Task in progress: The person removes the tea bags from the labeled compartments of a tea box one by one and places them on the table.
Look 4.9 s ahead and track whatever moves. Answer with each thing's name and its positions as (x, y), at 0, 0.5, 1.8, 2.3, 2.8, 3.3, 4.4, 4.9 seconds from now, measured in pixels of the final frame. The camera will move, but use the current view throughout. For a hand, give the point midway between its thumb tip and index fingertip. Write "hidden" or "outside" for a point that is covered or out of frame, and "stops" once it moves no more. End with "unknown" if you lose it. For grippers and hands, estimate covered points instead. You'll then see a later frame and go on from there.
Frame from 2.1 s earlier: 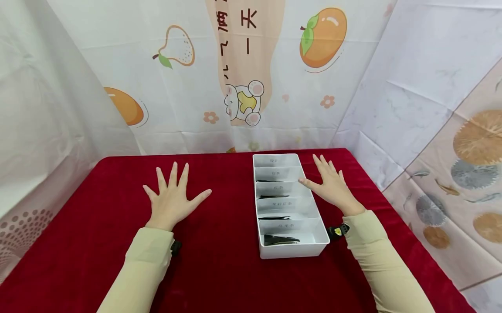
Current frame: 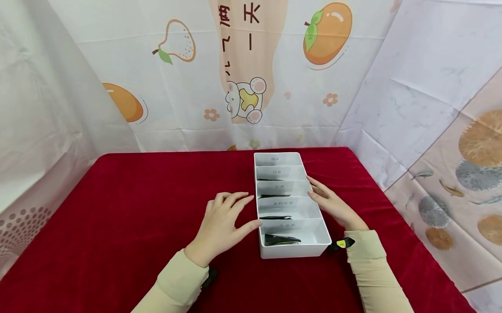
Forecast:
dark tea bag with pale yellow label: (281, 242) (281, 242) (286, 238) (283, 230) (274, 206) (259, 190) (241, 175) (243, 183)
left hand: (255, 212) (271, 232) (273, 238) (273, 222) (262, 191) (247, 177) (230, 163) (232, 171)

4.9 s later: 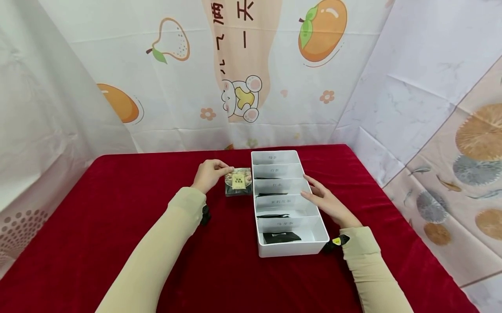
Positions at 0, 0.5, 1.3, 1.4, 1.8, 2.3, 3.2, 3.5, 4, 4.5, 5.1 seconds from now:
dark tea bag with pale yellow label: (238, 182) (238, 189) stops
left hand: (229, 171) (229, 179) (225, 182) (225, 182) (225, 182) (231, 175) (246, 174) (255, 186) (274, 220) (286, 241) (278, 249)

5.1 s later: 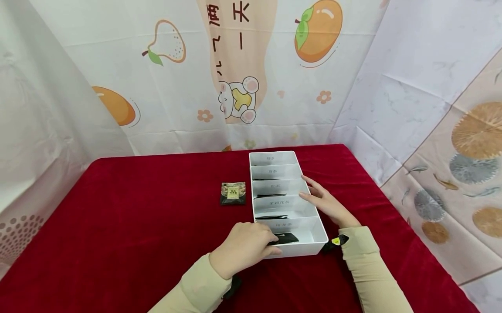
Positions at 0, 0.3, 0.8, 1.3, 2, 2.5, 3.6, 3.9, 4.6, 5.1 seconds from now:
dark tea bag with pale yellow label: (284, 238) (285, 238) (285, 238) (284, 242) (281, 236) (277, 230) (241, 176) (230, 171) (214, 174) (212, 188)
left hand: (277, 251) (274, 254) (273, 255) (275, 248) (274, 232) (269, 225) (225, 166) (216, 160) (203, 162) (202, 176)

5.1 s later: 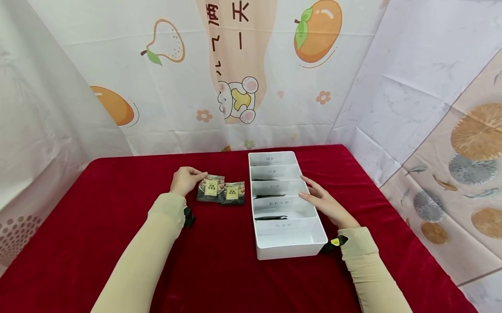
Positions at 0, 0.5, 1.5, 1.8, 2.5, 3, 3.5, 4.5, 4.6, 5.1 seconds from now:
left hand: (201, 176) (198, 185) (197, 181) (204, 175) (231, 174) (249, 192) (260, 212) (261, 224) stops

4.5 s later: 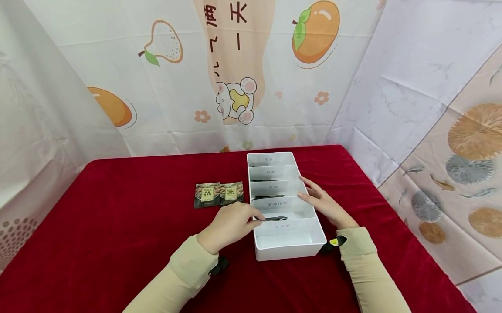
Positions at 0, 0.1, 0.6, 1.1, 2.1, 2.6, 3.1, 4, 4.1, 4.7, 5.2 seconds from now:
dark tea bag with orange label: (274, 218) (274, 218) (275, 218) (277, 217) (273, 205) (268, 196) (257, 187) (231, 174) (227, 174) (212, 173) (203, 179)
left hand: (260, 225) (260, 224) (262, 225) (264, 223) (262, 202) (253, 194) (243, 184) (218, 164) (214, 162) (197, 162) (187, 168)

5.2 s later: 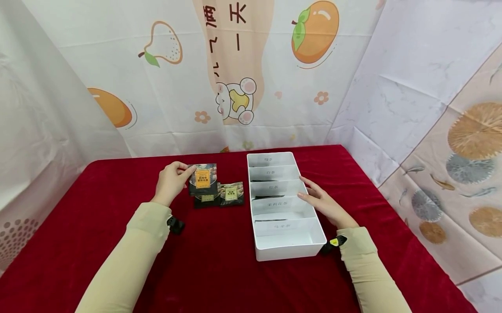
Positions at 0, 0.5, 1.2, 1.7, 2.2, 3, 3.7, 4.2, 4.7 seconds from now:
dark tea bag with orange label: (203, 179) (195, 183) (186, 191) (186, 194) stops
left hand: (187, 168) (180, 174) (172, 183) (172, 188) (172, 191) (178, 176) (196, 168) (211, 171) (229, 185)

